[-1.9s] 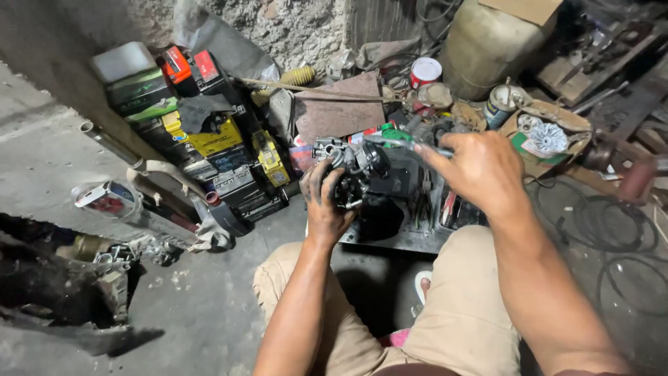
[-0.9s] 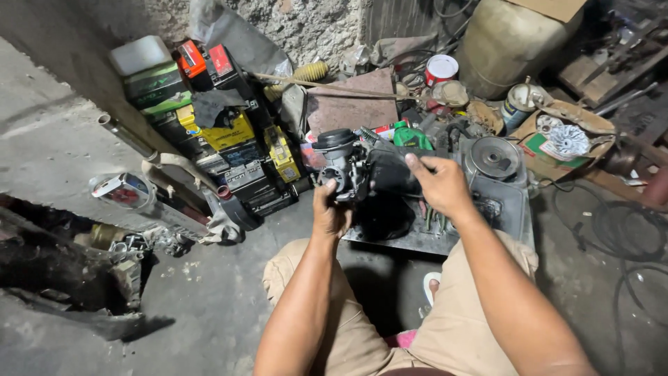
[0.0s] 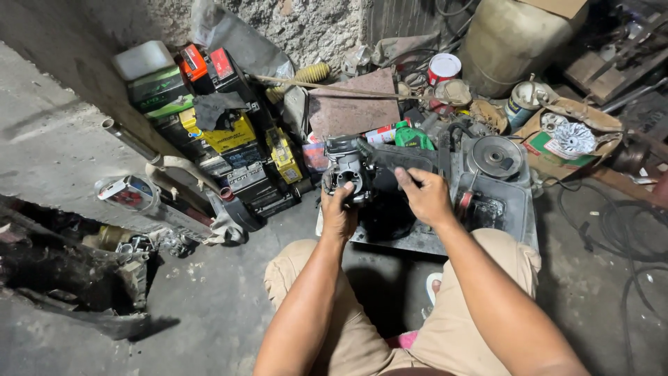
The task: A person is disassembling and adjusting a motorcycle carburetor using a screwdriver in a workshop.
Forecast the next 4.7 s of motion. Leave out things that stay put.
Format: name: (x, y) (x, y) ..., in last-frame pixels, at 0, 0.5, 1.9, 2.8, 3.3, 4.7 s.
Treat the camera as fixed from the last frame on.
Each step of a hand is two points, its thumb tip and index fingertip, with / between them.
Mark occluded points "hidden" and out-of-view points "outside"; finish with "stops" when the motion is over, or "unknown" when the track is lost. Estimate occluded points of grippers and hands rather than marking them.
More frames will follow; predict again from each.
small wire brush with green-black handle: (388, 165) (389, 164) (391, 166) (397, 160) (390, 160) (418, 184)
left hand: (351, 183)/(340, 171) (349, 181)/(334, 169) (362, 180)/(322, 166) (367, 178)/(321, 164) (371, 183)/(327, 166) (360, 172)/(334, 167)
right hand: (395, 168)/(398, 185) (399, 169)/(404, 185) (399, 168)/(408, 180) (404, 166)/(414, 175) (401, 167)/(414, 169) (424, 195)/(426, 186)

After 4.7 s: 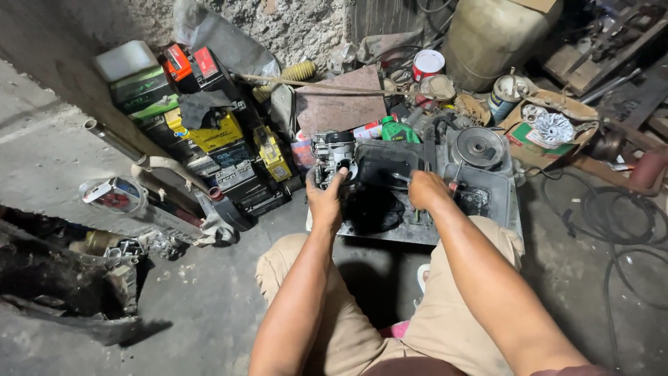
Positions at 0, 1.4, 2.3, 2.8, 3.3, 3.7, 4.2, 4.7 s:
silver carburetor with black cap: (335, 157) (336, 162) (336, 160) (349, 165) (370, 154) (373, 150) (353, 139) (359, 147)
small wire brush with green-black handle: (405, 179) (379, 157) (369, 157) (371, 155) (396, 141) (400, 137) (397, 138) (409, 150)
left hand: (346, 167)/(321, 163) (347, 168)/(326, 165) (347, 163)/(330, 158) (351, 158)/(330, 160) (358, 149)/(363, 158) (353, 144)/(358, 152) (358, 151)/(343, 143) (343, 150)/(341, 146)
right hand: (411, 189)/(413, 180) (394, 162)/(403, 163) (382, 164)/(384, 160) (389, 160)/(398, 159) (411, 143)/(418, 151) (414, 140)/(418, 147) (412, 142)/(417, 147) (423, 159)/(424, 151)

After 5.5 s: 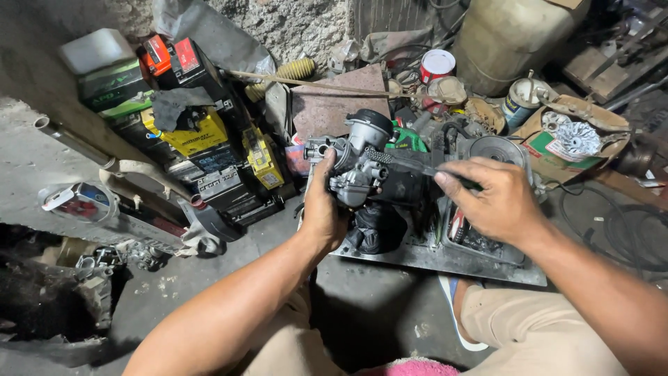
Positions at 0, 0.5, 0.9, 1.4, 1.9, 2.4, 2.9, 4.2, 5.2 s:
small wire brush with green-black handle: (420, 169) (415, 167) (422, 156) (422, 156) (417, 160) (418, 159) (418, 159) (412, 160) (410, 159)
left hand: (329, 146)/(350, 148) (329, 151)/(353, 154) (328, 156)/(354, 156) (324, 150)/(352, 151) (321, 152)/(351, 152) stops
right hand: (446, 176)/(440, 171) (432, 167)/(445, 165) (442, 160)/(453, 146) (438, 158)/(446, 156) (433, 167)/(437, 164) (434, 166)/(439, 163) (435, 165)/(439, 162) (427, 167)/(432, 163) (427, 172)/(427, 169)

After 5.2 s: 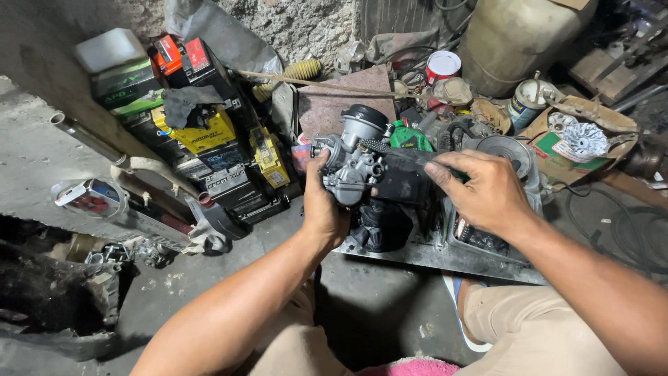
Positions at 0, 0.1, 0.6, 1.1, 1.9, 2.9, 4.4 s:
silver carburetor with black cap: (353, 156) (356, 157) (355, 155) (352, 158) (360, 162) (362, 163) (369, 166)
small wire brush with green-black handle: (415, 157) (416, 157) (412, 155) (417, 157) (422, 156) (423, 156) (403, 175)
left hand: (322, 149)/(351, 146) (326, 147)/(353, 147) (324, 149)/(352, 148) (317, 149)/(349, 146) (329, 149)/(358, 150) (330, 154)/(358, 155) (346, 153)/(369, 156)
right hand: (432, 169)/(432, 166) (430, 169)/(430, 167) (426, 165)/(425, 165) (432, 165)/(432, 163) (445, 162)/(445, 162) (446, 156)/(450, 157) (422, 176)/(435, 164)

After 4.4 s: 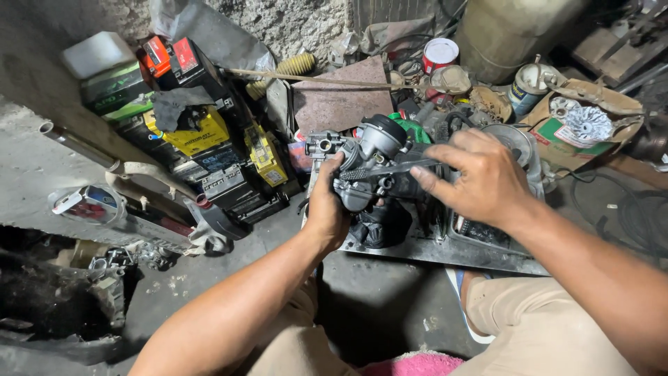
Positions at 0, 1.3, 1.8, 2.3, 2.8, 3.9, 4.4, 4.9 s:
silver carburetor with black cap: (362, 161) (359, 157) (358, 156) (356, 155) (353, 156) (352, 155) (348, 154) (338, 150)
small wire brush with green-black handle: (397, 168) (407, 160) (409, 155) (414, 150) stops
left hand: (338, 148)/(362, 150) (338, 148)/(352, 154) (336, 148)/(349, 151) (320, 148)/(342, 152) (321, 150)/(343, 151) (303, 152)/(327, 144) (301, 127)/(334, 142) (282, 140)/(334, 135)
right hand: (415, 169)/(429, 156) (420, 161)/(440, 150) (425, 158)/(444, 148) (438, 152)/(452, 140) stops

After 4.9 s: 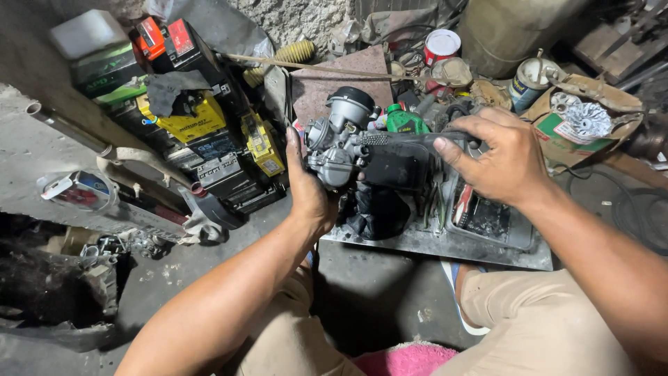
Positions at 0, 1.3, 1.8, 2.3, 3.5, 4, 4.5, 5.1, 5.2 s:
small wire brush with green-black handle: (417, 138) (414, 147) (414, 142) (416, 146) (414, 139) (417, 143) (416, 151) (422, 126) (429, 120)
left hand: (282, 128)/(335, 124) (277, 133)/(323, 125) (274, 130)/(319, 122) (277, 130)/(322, 124) (278, 131)/(322, 123) (277, 133)/(324, 125) (277, 132)/(322, 124) (282, 126)/(334, 119) (294, 126)/(332, 118)
right hand: (439, 143)/(453, 130) (440, 152)/(455, 138) (436, 152)/(450, 141) (437, 145)/(447, 147) (441, 143)/(450, 158) (438, 149)/(458, 138) (438, 153)/(456, 146) (443, 135)/(448, 131) (449, 132)/(458, 126)

